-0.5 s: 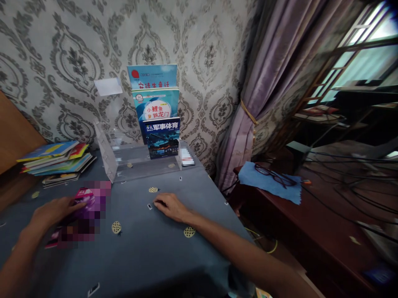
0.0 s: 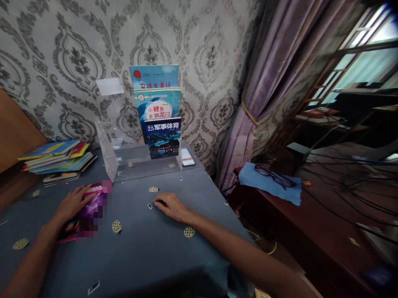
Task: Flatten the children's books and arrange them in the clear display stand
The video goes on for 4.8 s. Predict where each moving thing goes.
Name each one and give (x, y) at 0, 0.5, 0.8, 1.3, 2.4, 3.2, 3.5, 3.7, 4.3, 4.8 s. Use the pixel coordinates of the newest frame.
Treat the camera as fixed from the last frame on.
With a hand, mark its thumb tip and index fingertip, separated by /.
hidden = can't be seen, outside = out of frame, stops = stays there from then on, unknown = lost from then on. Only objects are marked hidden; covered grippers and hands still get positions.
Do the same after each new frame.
purple and pink children's book: (85, 210) (87, 215) (91, 217) (103, 216) (157, 208) (163, 204) stops
left hand: (91, 193)/(89, 185) (92, 197)/(92, 189) (95, 198)/(93, 191) (107, 199)/(104, 192) (144, 194)/(148, 188) (147, 191)/(151, 186) (148, 191)/(153, 185) stops
right hand: (155, 203)/(153, 206) (155, 203)/(153, 206) (156, 204)/(153, 206) (155, 204)/(153, 207) (166, 194)/(162, 188) (170, 186)/(165, 182) (164, 188)/(159, 184) (154, 190)/(149, 184) (154, 189)/(151, 182) (164, 186)/(161, 180)

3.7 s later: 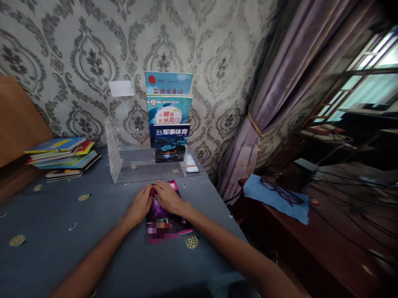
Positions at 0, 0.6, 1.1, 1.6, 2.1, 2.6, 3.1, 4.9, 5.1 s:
purple and pink children's book: (166, 209) (166, 209) (166, 210) (165, 211) (165, 211) (166, 211) (165, 212) (154, 211) (154, 212)
left hand: (150, 196)/(155, 186) (151, 196)/(156, 188) (151, 196)/(156, 187) (155, 193)/(159, 191) (160, 192)/(166, 186) (166, 192)/(169, 187) (162, 193)/(164, 192) (165, 203)/(175, 200) (165, 203)/(175, 200)
right hand: (156, 195)/(151, 188) (156, 194)/(153, 186) (167, 191)/(164, 185) (172, 193)/(168, 187) (173, 192)/(169, 187) (173, 191)/(170, 187) (173, 190)/(170, 187) (171, 190)/(165, 189) (172, 191)/(167, 189)

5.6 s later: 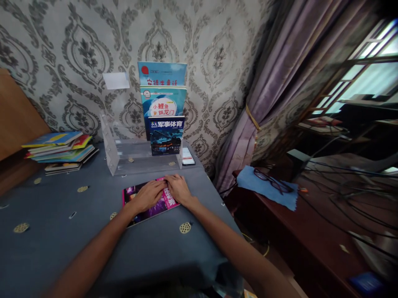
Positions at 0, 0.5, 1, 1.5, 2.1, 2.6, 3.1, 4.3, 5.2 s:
left hand: (163, 191)/(169, 187) (147, 192)/(150, 186) (133, 193)/(138, 188) (119, 198)/(128, 191) (114, 215)/(126, 209) (113, 234)/(126, 228) (119, 225)/(127, 222) (138, 241)/(155, 227) (155, 249)/(166, 239)
right hand: (168, 182)/(164, 180) (168, 182)/(163, 180) (168, 183)/(163, 180) (168, 183)/(163, 179) (168, 184)/(163, 180) (167, 183)/(163, 180) (170, 186)/(168, 185) (179, 206)/(179, 206) (181, 206)/(179, 205)

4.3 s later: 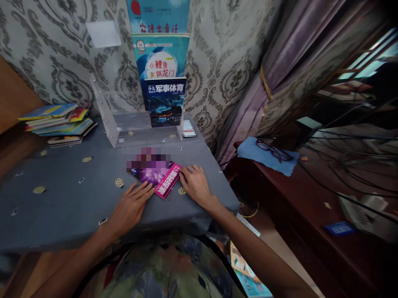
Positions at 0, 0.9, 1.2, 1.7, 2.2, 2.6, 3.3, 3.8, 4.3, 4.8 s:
purple and pink children's book: (155, 172) (155, 171) (156, 172) (165, 183) (161, 196) (148, 204) (174, 182) (169, 179) stops
left hand: (143, 200)/(157, 189) (157, 205)/(167, 198) (160, 212)/(165, 201) (147, 224)/(158, 216) (144, 235)/(156, 229) (155, 233)/(171, 224) (207, 171)/(203, 177) (201, 182)/(195, 185) (170, 158)/(172, 156) (170, 160)/(175, 158)
right hand: (180, 173)/(180, 174) (182, 173)/(179, 172) (183, 179)/(180, 176) (185, 221)/(183, 206) (192, 219)/(183, 212) (188, 227)/(180, 222) (193, 206)/(192, 214) (169, 203)/(168, 210) (178, 203)/(173, 202) (189, 201)/(180, 195)

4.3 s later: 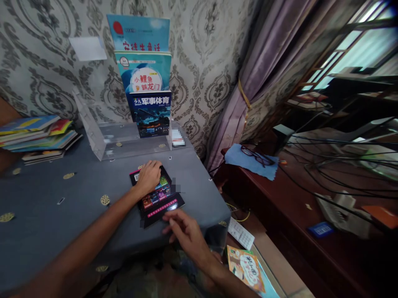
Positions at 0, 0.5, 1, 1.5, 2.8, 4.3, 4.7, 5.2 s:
left hand: (160, 169)/(162, 167) (159, 171)/(165, 169) (163, 185)/(173, 181) (167, 199)/(181, 197) (163, 214)/(179, 214) (127, 200)/(139, 192) (132, 182)/(138, 177) (133, 184)/(138, 177)
right hand: (168, 219)/(164, 217) (180, 215)/(171, 209) (180, 216)/(170, 209) (189, 217)/(182, 204) (159, 184)/(156, 176) (158, 189)/(156, 179) (158, 190)/(156, 179) (136, 187)/(133, 174)

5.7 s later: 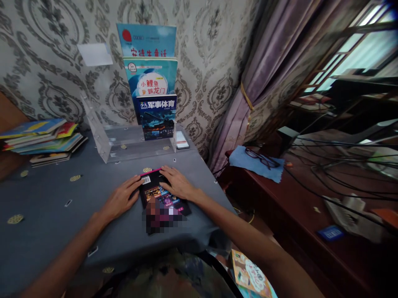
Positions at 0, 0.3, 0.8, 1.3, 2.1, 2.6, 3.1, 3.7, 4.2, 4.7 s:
purple and pink children's book: (164, 197) (164, 214) (161, 239) (153, 173) (151, 160) (150, 159) (152, 156) (154, 151) (154, 145) (156, 141)
left hand: (138, 191)/(144, 182) (137, 209)/(146, 195) (135, 247)/(143, 213) (139, 190)/(143, 189) (140, 172)/(143, 168) (141, 171)/(142, 167) (142, 166)/(143, 159) (144, 159)/(144, 159) (143, 155)/(143, 159) (144, 151)/(145, 155)
right hand: (160, 184)/(158, 172) (163, 208)/(160, 187) (187, 240)/(170, 222) (170, 179)/(169, 184) (167, 164)/(166, 168) (167, 163)/(164, 163) (168, 159)/(164, 155) (170, 154)/(168, 152) (171, 151)/(167, 150) (172, 147)/(168, 145)

